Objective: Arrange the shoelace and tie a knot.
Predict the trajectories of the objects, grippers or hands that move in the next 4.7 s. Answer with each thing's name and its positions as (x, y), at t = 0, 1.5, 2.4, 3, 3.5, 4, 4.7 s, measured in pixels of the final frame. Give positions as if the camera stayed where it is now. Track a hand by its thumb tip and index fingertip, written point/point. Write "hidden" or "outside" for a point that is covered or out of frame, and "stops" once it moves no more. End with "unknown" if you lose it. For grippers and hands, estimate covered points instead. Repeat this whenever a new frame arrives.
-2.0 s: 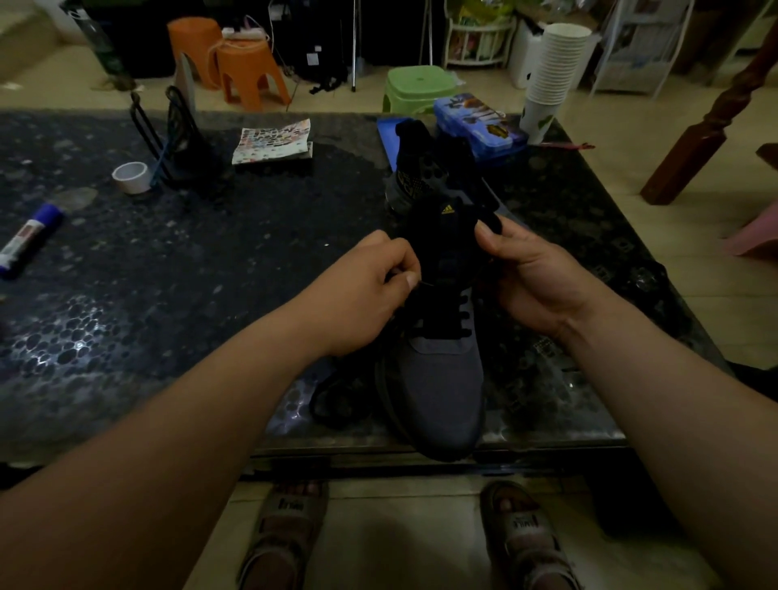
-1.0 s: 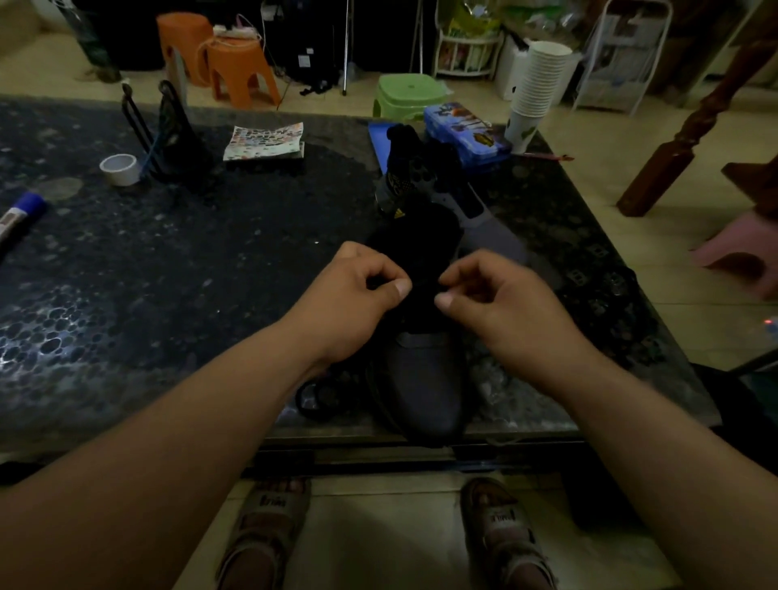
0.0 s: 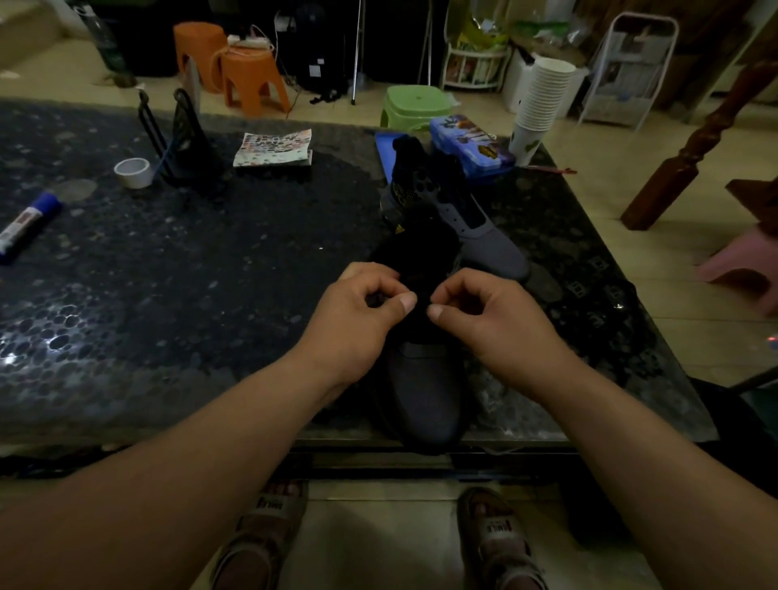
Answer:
black shoelace: (421, 307) (417, 306) (427, 297) (447, 282) (452, 288) (431, 307) (450, 256)
left hand: (411, 297)/(411, 303) (410, 297)/(417, 298) (388, 322)/(378, 333) (372, 274)/(378, 259) (420, 343)/(391, 296) (386, 304)/(376, 319) (387, 243)/(369, 275)
right hand: (431, 307)/(435, 309) (425, 301)/(432, 304) (525, 232)/(531, 237) (559, 240)/(541, 244) (653, 235)/(646, 242) (534, 294)/(547, 304) (562, 240)/(566, 250)

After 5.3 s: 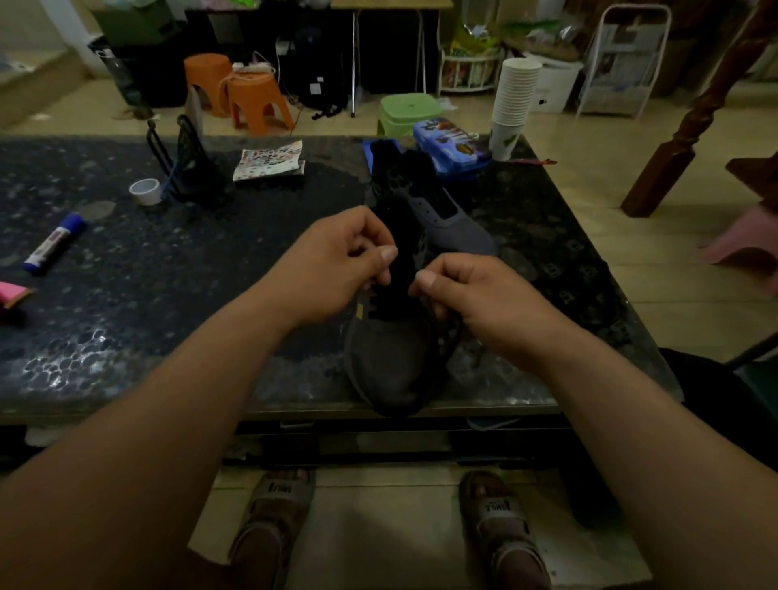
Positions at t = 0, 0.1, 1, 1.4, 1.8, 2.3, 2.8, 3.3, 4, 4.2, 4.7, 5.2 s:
black shoelace: (402, 280) (404, 266) (402, 279) (403, 272) (399, 273) (398, 276) (392, 280) (386, 283) stops
left hand: (392, 254)/(389, 252) (398, 247)/(398, 246) (400, 247)/(401, 237) (394, 227)/(392, 242) (398, 228)/(391, 244) (398, 230)/(391, 246) (401, 230)/(389, 248) (403, 230)/(397, 232) (378, 281)/(378, 283) (380, 278)/(377, 287) (379, 276)/(387, 287) (379, 282)/(385, 288)
right hand: (417, 278)/(413, 297) (420, 264)/(410, 272) (418, 269)/(418, 279) (420, 265)/(413, 270) (412, 266)/(408, 276) (410, 270)/(404, 279) (403, 267)/(403, 277) (396, 279)/(392, 281) stops

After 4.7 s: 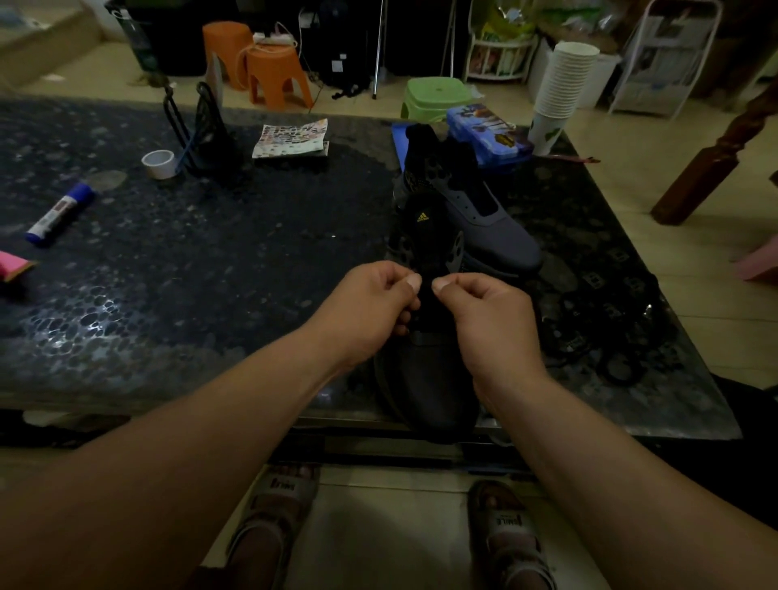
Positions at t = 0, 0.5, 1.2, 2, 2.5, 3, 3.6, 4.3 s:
gray sneaker with yellow stripes: (425, 328) (425, 328) (425, 328) (410, 326) (411, 327) stops
black shoelace: (427, 288) (427, 290) (411, 277) (386, 279) (399, 283) (398, 278) (422, 291) (440, 303)
left hand: (414, 278)/(424, 291) (414, 284)/(421, 292) (340, 236)/(343, 234) (296, 237)/(292, 240) (361, 256)/(349, 276) (345, 249)/(332, 259) (393, 280)/(396, 248) (410, 318)/(418, 330)
right hand: (437, 281)/(430, 285) (439, 285)/(432, 290) (473, 273)/(470, 275) (410, 344)/(455, 335) (417, 350)/(448, 312) (413, 342)/(443, 322) (458, 277)/(460, 284) (630, 213)/(600, 213)

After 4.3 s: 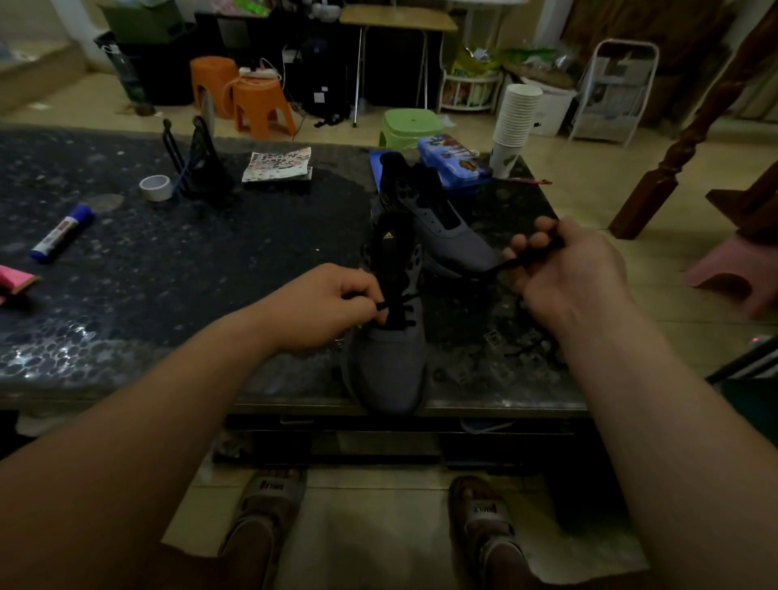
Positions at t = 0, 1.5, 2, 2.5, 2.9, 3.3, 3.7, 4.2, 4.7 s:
black shoelace: (407, 298) (405, 291) (404, 289) (408, 286) (412, 281) (406, 284) (396, 285) (392, 285) (391, 268)
left hand: (382, 309)/(390, 320) (391, 283)/(401, 283) (395, 280)/(399, 282) (401, 279)/(405, 284) (406, 273)/(410, 279) (393, 286)/(401, 269) (358, 271)/(366, 254) (367, 269)/(360, 281) (339, 228)/(341, 238)
right hand: (555, 222)/(531, 223) (439, 275)/(435, 252) (435, 274)/(432, 251) (427, 266)/(427, 256) (417, 282)/(414, 287) (482, 240)/(482, 249) (497, 262)/(495, 274) (503, 273)/(517, 272) (437, 246)/(446, 265)

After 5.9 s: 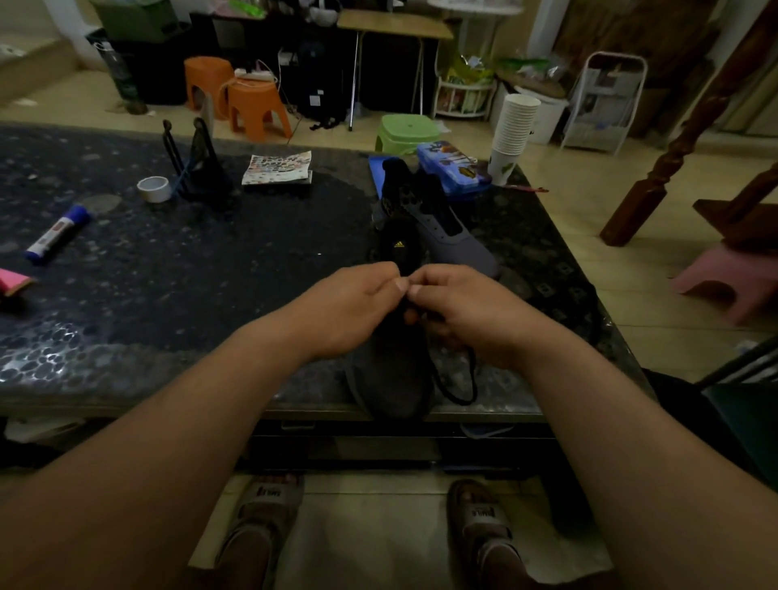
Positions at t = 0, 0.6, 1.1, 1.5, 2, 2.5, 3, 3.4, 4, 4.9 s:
black shoelace: (411, 304) (407, 283) (386, 293) (380, 296) (374, 290) (372, 278) (384, 293) (372, 286) (393, 298) (443, 279)
left hand: (403, 282)/(390, 309) (381, 262)/(389, 263) (373, 284)/(380, 288) (365, 280)/(378, 284) (360, 278)/(362, 288) (327, 246)/(329, 250) (352, 282)/(338, 305) (279, 249)/(269, 266) (369, 303)/(364, 294) (433, 286)/(442, 274)
right hand: (408, 289)/(395, 300) (425, 284)/(412, 292) (398, 283)/(396, 290) (389, 291)/(384, 296) (385, 285)/(379, 290) (392, 277)/(382, 278) (421, 303)/(427, 293) (438, 289)/(436, 303) (423, 281)/(424, 298) (451, 259)/(445, 263)

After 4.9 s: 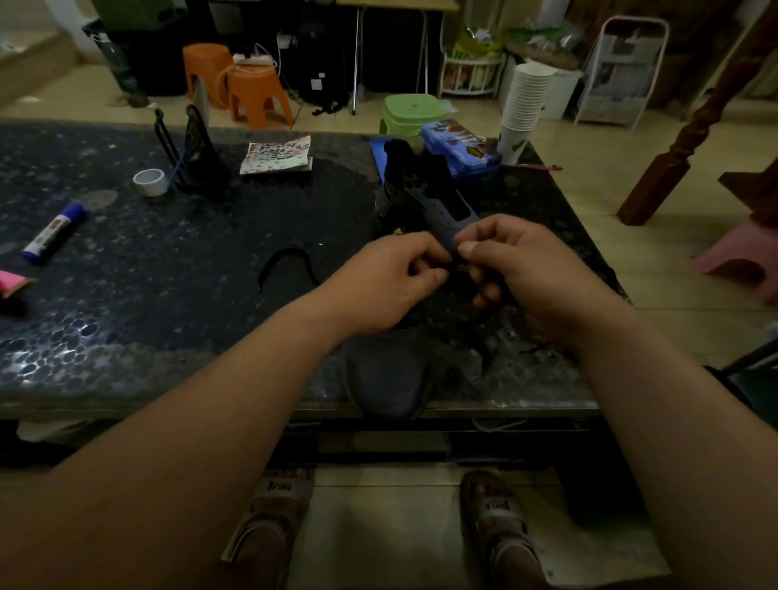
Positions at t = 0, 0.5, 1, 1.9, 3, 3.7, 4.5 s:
gray sneaker with yellow stripes: (389, 338) (389, 338) (389, 338) (392, 317) (389, 323) stops
black shoelace: (451, 268) (462, 258) (482, 285) (433, 284) (426, 260) (407, 273) (405, 273)
left hand: (441, 275)/(450, 262) (448, 255)/(439, 274) (433, 306)/(422, 331) (391, 237)/(393, 222) (399, 205)/(403, 208) (406, 240)/(406, 237) (400, 221)/(409, 230)
right hand: (460, 246)/(453, 251) (476, 249)/(475, 253) (538, 232)/(542, 225) (476, 230)/(459, 251) (454, 220)/(439, 223) (440, 244)/(430, 251) (427, 261)/(419, 270)

